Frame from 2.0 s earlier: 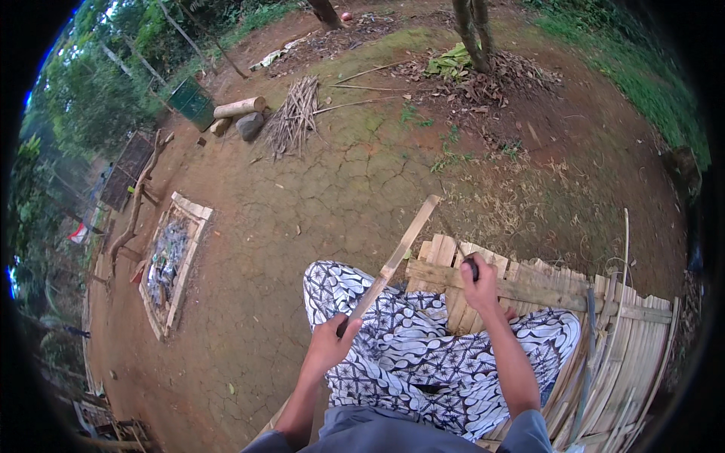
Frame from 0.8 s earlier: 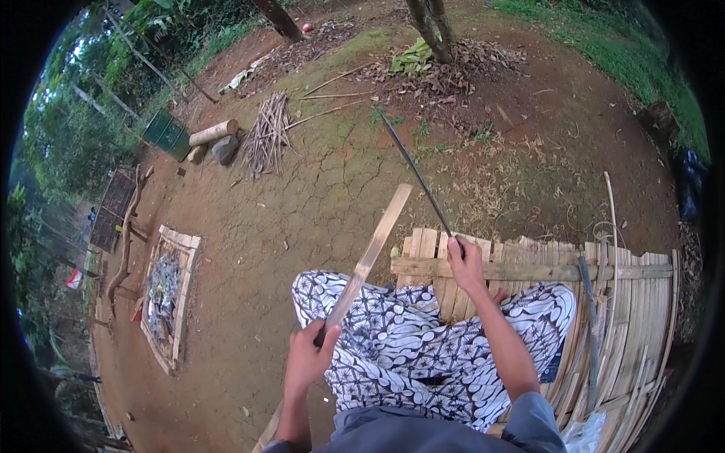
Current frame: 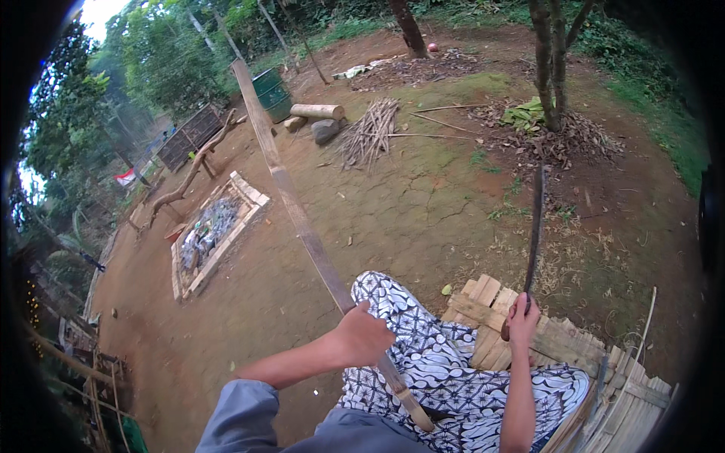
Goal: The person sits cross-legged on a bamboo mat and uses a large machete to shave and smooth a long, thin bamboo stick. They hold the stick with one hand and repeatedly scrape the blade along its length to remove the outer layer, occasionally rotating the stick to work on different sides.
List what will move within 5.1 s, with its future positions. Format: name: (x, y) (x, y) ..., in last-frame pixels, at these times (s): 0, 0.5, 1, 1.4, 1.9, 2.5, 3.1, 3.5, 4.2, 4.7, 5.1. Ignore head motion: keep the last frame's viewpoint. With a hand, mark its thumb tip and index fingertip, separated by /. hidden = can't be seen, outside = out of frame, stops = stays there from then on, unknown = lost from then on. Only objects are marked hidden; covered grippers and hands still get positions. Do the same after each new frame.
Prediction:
long flat bamboo stick: (317, 254) (470, 213) (445, 200) (442, 206) (410, 193) (487, 268) (461, 272) (452, 274) (456, 260) (471, 270) (464, 272)
machete with dark blade: (535, 243) (526, 242) (534, 242) (530, 243) (525, 237) (426, 298) (403, 323) (483, 257) (403, 324) (399, 330) (449, 275)
left hand: (372, 358)/(372, 347) (464, 374)/(455, 366) (470, 396)/(465, 391) (463, 365)/(445, 316) (416, 288)/(430, 312) (434, 316)/(429, 336) (406, 321)/(401, 338) (394, 327)/(388, 349) (393, 320)/(387, 340) (399, 328)/(394, 341) (402, 325)/(394, 351)
right hand: (522, 293)/(516, 305) (515, 295)/(509, 307) (518, 292)/(510, 305) (517, 294)/(509, 307) (515, 295)/(507, 310) (465, 332)/(478, 323) (462, 332)/(477, 326) (497, 308)/(502, 313) (461, 332)/(473, 328) (465, 330)/(481, 326) (484, 317)/(498, 316)

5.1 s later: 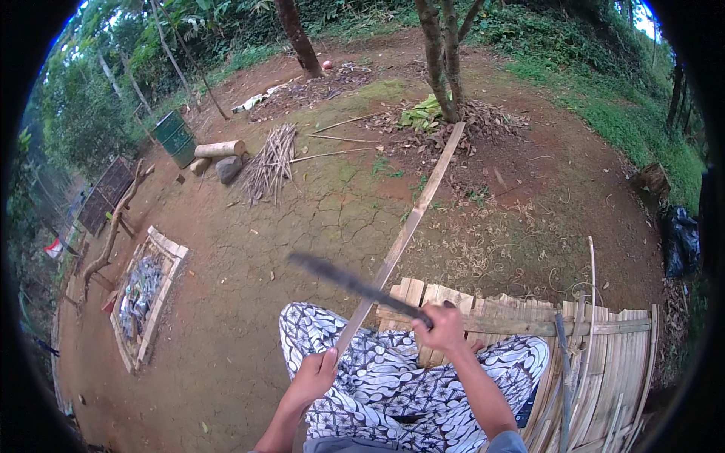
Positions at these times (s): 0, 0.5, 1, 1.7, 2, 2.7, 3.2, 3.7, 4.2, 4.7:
long flat bamboo stick: (378, 283) (383, 299) (395, 291) (387, 293) (391, 295) (388, 289) (375, 283) (373, 281) (396, 293) (395, 286)
machete with dark blade: (365, 290) (435, 256) (345, 353) (372, 313) (344, 354) (359, 339) (386, 297) (435, 247) (363, 347) (378, 345)
left hand: (333, 349)/(335, 376) (327, 367)/(325, 392) (342, 365)/(340, 371) (343, 352)/(345, 374) (339, 364)/(339, 384) (331, 365)/(325, 389) (323, 354)/(319, 378) (319, 357)/(317, 382) (338, 363)/(332, 385) (337, 363)/(331, 385)
right hand: (412, 320)/(428, 315) (450, 297)/(460, 301) (400, 356)/(421, 345) (412, 350)/(428, 345) (402, 359)/(421, 348) (417, 341)/(438, 335) (433, 333)/(451, 324) (469, 292)/(487, 294) (426, 351)/(450, 343) (435, 345)/(458, 335)

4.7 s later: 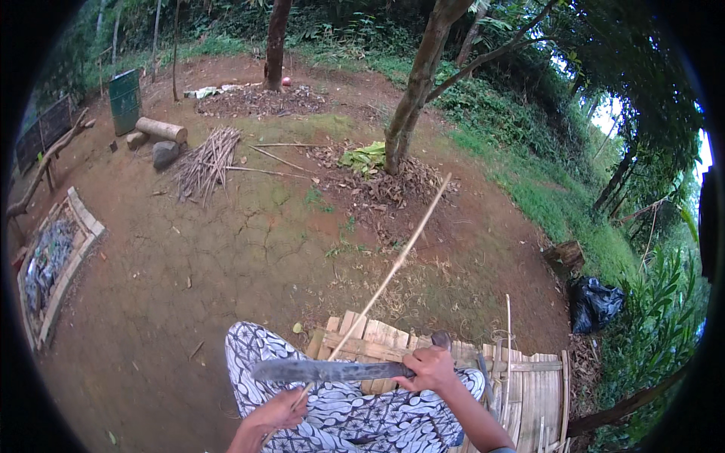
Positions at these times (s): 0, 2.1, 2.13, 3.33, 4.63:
long flat bamboo stick: (362, 317) (353, 315) (354, 314) (353, 304) (338, 294)
machete with dark blade: (340, 370) (313, 379) (315, 380) (340, 340) (425, 251)
left hand: (300, 388)/(297, 409) (300, 390)/(301, 408) (299, 389)/(300, 408) (291, 378)/(288, 399) (273, 375)/(270, 397)
right hand: (396, 371)/(415, 362) (364, 385)/(381, 370) (366, 382)/(383, 367) (400, 354)/(416, 350) (443, 296)/(450, 307)

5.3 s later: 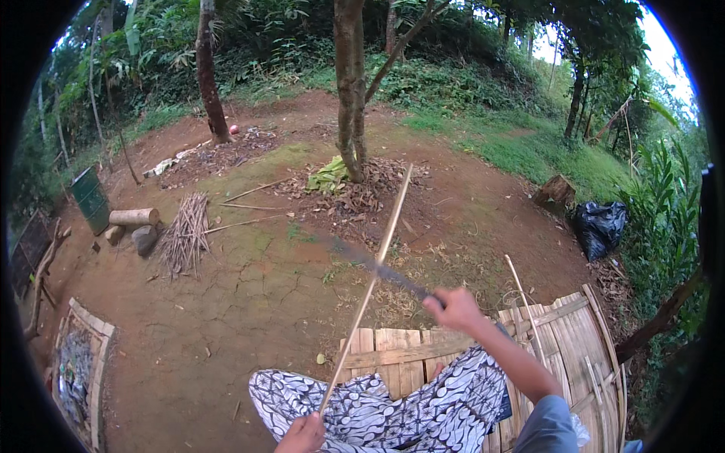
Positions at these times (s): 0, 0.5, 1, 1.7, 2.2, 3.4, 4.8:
long flat bamboo stick: (358, 320) (341, 333) (350, 345) (422, 379) (325, 321) (364, 312) (346, 356)
machete with dark blade: (391, 275) (386, 278) (410, 266) (484, 236) (461, 268) (388, 306) (318, 377)
left hand: (315, 416)/(319, 434) (311, 415)/(309, 429) (318, 417)/(311, 432) (322, 436)/(320, 449) (313, 403)/(296, 418) (333, 399)/(328, 404) (328, 412)/(323, 418)
right hand: (426, 301)/(437, 302) (411, 308)/(425, 315) (433, 298)/(441, 309) (482, 268)/(479, 284) (463, 295)/(457, 315) (411, 333)/(420, 345) (373, 384)/(385, 378)

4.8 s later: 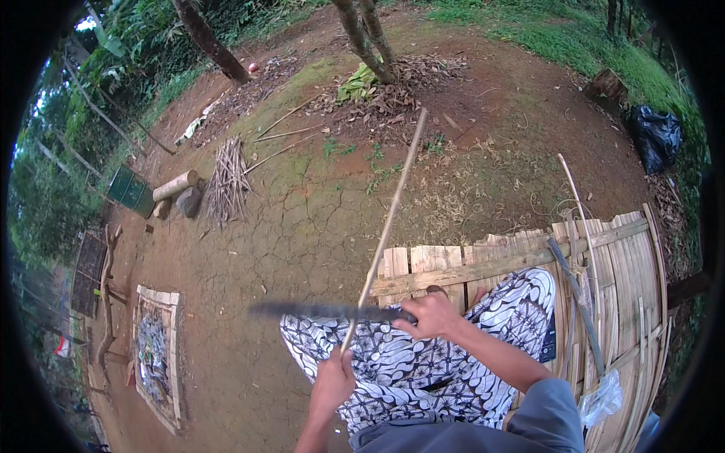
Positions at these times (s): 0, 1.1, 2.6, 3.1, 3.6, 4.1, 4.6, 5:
long flat bamboo stick: (367, 288) (340, 279) (340, 287) (340, 303) (329, 327) (236, 353) (233, 350) (213, 349)
machete with dark blade: (340, 313) (384, 210) (351, 316) (378, 247) (417, 232) (431, 200) (373, 250) (391, 220)
left hand: (347, 354)/(344, 358) (331, 362)/(328, 368) (329, 362)/(321, 359) (324, 363)/(315, 358) (298, 377)/(289, 371) (201, 334)/(178, 356) (152, 388)/(148, 371) (100, 367)/(107, 328)
right hand: (398, 318)/(415, 308) (425, 252)/(446, 259) (403, 299)/(427, 286) (421, 276)/(440, 270) (435, 262)/(450, 275) (436, 286)/(452, 280) (394, 324)/(404, 295) (390, 298)/(395, 290)

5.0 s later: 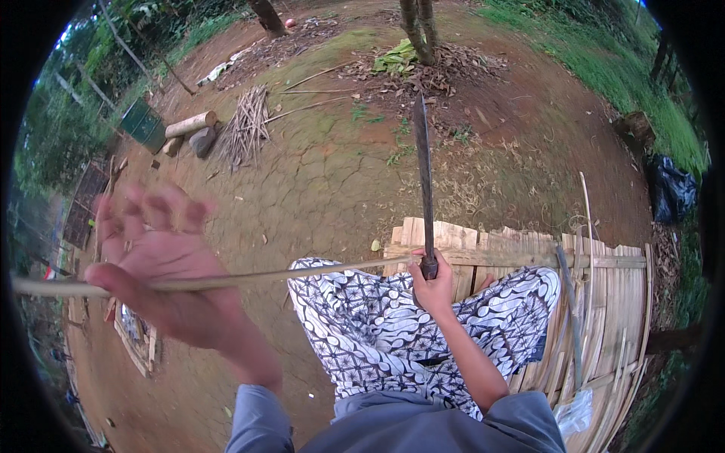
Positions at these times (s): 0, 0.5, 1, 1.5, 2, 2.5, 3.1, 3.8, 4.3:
long flat bamboo stick: (232, 281) (279, 256) (300, 240) (311, 231) (298, 232) (301, 238) (302, 244) (320, 244) (330, 235)
machete with dark blade: (426, 187) (407, 213) (348, 239) (392, 241) (361, 240) (409, 265) (408, 264) (395, 265) (400, 274)
left hand: (96, 284)/(117, 234) (85, 291)/(145, 258) (90, 293)/(162, 228) (112, 254)/(195, 249) (129, 228)/(191, 248) (128, 242)/(194, 259) (131, 263)/(196, 269) (170, 311)/(250, 282) (193, 257)/(268, 259)
right hand: (410, 263)/(415, 256) (412, 284)/(419, 271) (391, 322)/(394, 313) (401, 314)/(401, 315) (380, 325)/(387, 321) (414, 310)/(420, 313) (411, 309)/(414, 316) (409, 321)/(408, 324) (408, 310)/(408, 314)

